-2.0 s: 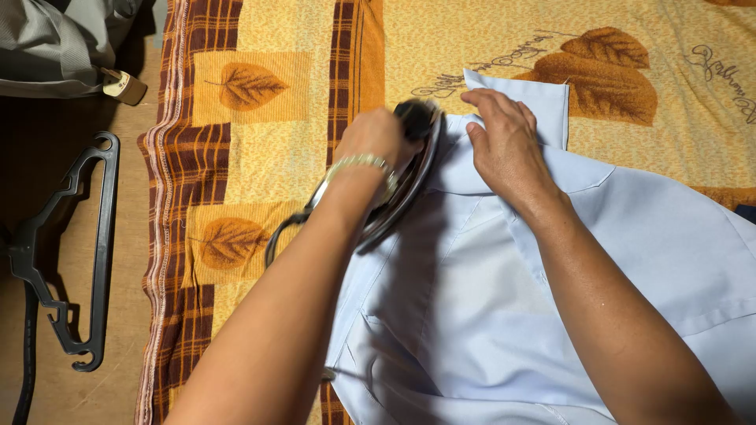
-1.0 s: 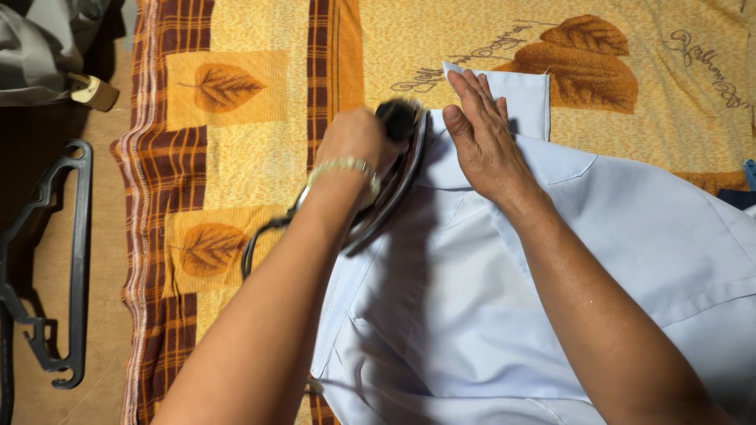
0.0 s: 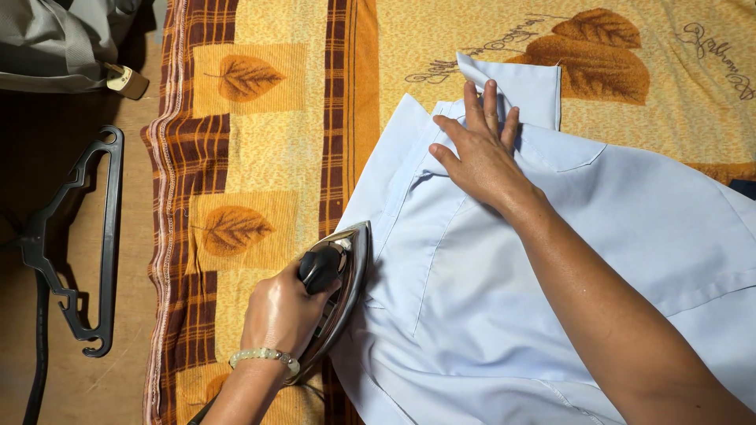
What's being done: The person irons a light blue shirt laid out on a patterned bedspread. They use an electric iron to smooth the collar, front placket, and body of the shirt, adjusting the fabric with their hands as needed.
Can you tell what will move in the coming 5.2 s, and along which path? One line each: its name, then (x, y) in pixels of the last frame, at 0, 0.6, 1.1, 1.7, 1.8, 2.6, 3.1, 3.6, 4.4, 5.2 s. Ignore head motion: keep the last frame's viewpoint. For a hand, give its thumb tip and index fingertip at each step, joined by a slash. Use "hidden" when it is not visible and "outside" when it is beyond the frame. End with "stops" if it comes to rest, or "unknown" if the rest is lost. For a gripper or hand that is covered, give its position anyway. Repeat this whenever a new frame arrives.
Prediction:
electric iron with black handle: (321, 297) (410, 138) (384, 176) (302, 347) (306, 337) (372, 174) (349, 192) (315, 317) (380, 152) (318, 300)
left hand: (339, 283)/(313, 271) (438, 116)/(413, 102) (412, 153)/(382, 142) (316, 358)/(299, 336) (320, 340)/(301, 322) (394, 151)/(366, 141) (371, 166)/(347, 164) (330, 312)/(312, 296) (403, 123)/(378, 112) (327, 299)/(303, 285)
right hand: (431, 151)/(437, 128) (467, 141)/(482, 121) (479, 134)/(476, 105) (436, 169)/(422, 149) (440, 168)/(428, 147) (446, 161)/(442, 146) (452, 160)/(444, 141) (450, 158)/(444, 141) (450, 159)/(442, 145) (450, 157)/(444, 136)

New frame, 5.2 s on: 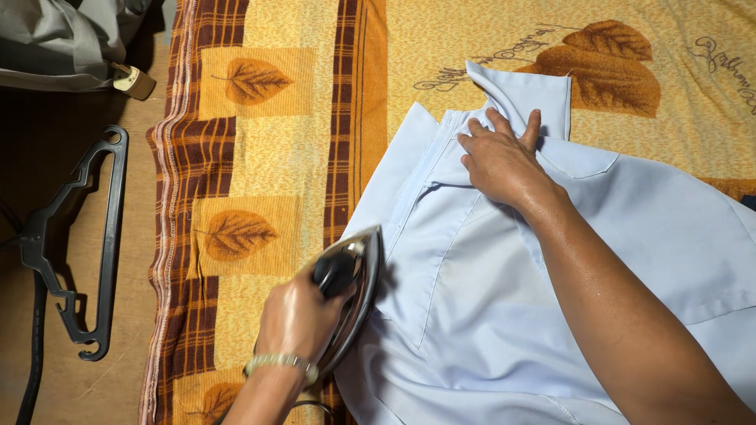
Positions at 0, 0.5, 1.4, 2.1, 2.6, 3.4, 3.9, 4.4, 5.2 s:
electric iron with black handle: (334, 300) (410, 137) (324, 329) (416, 130) (367, 241) (378, 208) (402, 148) (329, 318) (422, 132)
left hand: (344, 299)/(319, 284) (438, 105)/(410, 100) (330, 330)/(309, 310) (443, 99)/(417, 91) (391, 223)/(357, 222) (406, 182)/(371, 184) (429, 114)/(398, 109) (340, 314)/(314, 299) (446, 101)/(420, 90)
right hand: (469, 161)/(463, 141) (471, 163)/(463, 154) (475, 161)/(465, 141) (483, 171)/(470, 167) (478, 165)/(464, 144) (472, 165)/(460, 144) (476, 166)/(459, 150) (481, 164)/(464, 145) (489, 173)/(480, 180)

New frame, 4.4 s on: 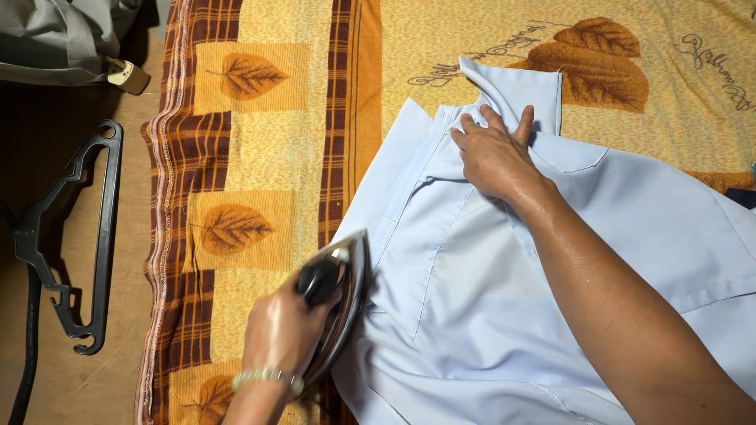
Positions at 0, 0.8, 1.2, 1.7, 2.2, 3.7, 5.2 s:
electric iron with black handle: (320, 307) (411, 122) (389, 169) (307, 339) (380, 180) (369, 221) (359, 240)
left hand: (331, 303)/(306, 289) (434, 91)/(408, 81) (415, 142)/(385, 135) (315, 337)/(295, 326) (404, 153)/(370, 150) (393, 195)/(358, 198) (385, 219)/(350, 228)
right hand: (470, 155)/(454, 136) (477, 163)/(469, 170) (477, 155)/(458, 141) stops

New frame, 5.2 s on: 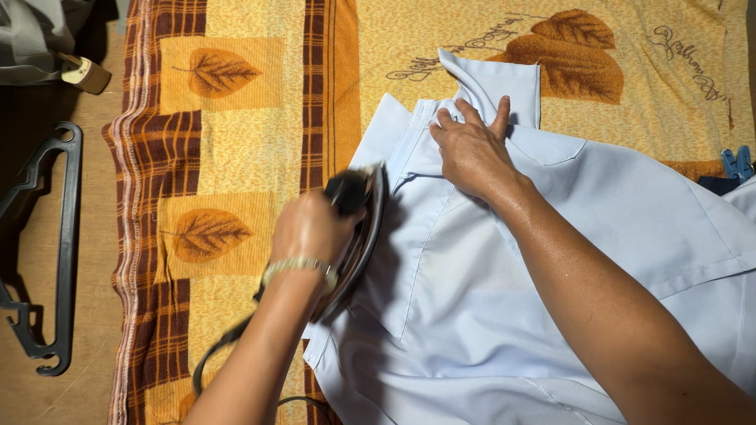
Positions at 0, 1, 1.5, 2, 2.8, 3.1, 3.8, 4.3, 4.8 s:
electric iron with black handle: (338, 236) (337, 259) (328, 264) (388, 124) (310, 314) (339, 245) (383, 142) (311, 316) (342, 236)
left hand: (364, 214)/(329, 224) (361, 243)/(330, 241) (352, 246)/(319, 254) (414, 90)/(387, 81) (321, 307)/(300, 289) (364, 225)/(330, 231) (410, 107)/(380, 103) (323, 314)/(296, 297) (366, 215)/(332, 222)
right hand: (453, 150)/(433, 132) (462, 152)/(439, 131) (454, 152)/(434, 132) (461, 161)/(449, 165) (464, 157)/(442, 129) (467, 160)/(440, 132) (466, 165)/(441, 139) (468, 157)/(444, 131) (467, 158)/(443, 124)

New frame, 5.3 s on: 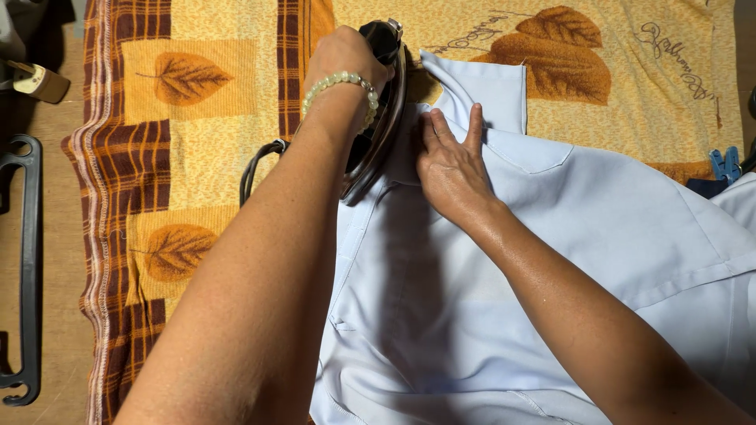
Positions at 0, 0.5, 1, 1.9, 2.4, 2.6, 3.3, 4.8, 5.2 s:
electric iron with black handle: (364, 111) (313, 251) (300, 302) (343, 176) (286, 353) (291, 329) (358, 125) (337, 198) (350, 125)
left hand: (392, 71)/(359, 61) (339, 226)/(308, 218) (322, 292)/(293, 284) (372, 149)/(337, 144) (292, 360)/(265, 338) (302, 330)/(274, 307) (389, 89)/(358, 76) (363, 168)/(325, 166) (376, 90)/(339, 79)
right hand: (436, 169)/(439, 185) (444, 158)/(422, 128) (450, 164)/(423, 127) (444, 159)/(420, 127) (448, 162)/(421, 127) (445, 157)/(421, 127) (447, 165)/(428, 148) (446, 164)/(423, 128) (448, 168)/(423, 130)

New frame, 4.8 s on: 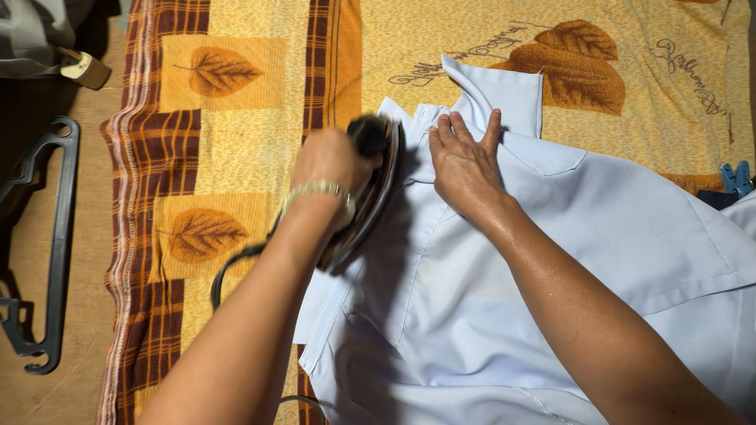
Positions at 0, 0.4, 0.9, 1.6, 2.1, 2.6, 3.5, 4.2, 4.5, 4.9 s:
electric iron with black handle: (353, 189) (369, 123) (326, 257) (338, 237) (373, 117) (337, 219) (349, 199) (308, 266) (268, 305) (249, 318)
left hand: (380, 162)/(343, 158) (396, 91)/(362, 79) (349, 238)/(314, 236) (360, 214)/(325, 224) (402, 81)/(368, 71) (360, 196)/(323, 201) (374, 174)/(339, 172) (318, 261)/(311, 233) (256, 329)/(277, 310) (247, 335)/(258, 328)
right hand: (456, 164)/(436, 130) (458, 168)/(437, 132) (457, 160)/(437, 130) (457, 160)/(436, 127) (452, 166)/(444, 149) (451, 154)/(438, 128) (451, 157)/(433, 130) stops

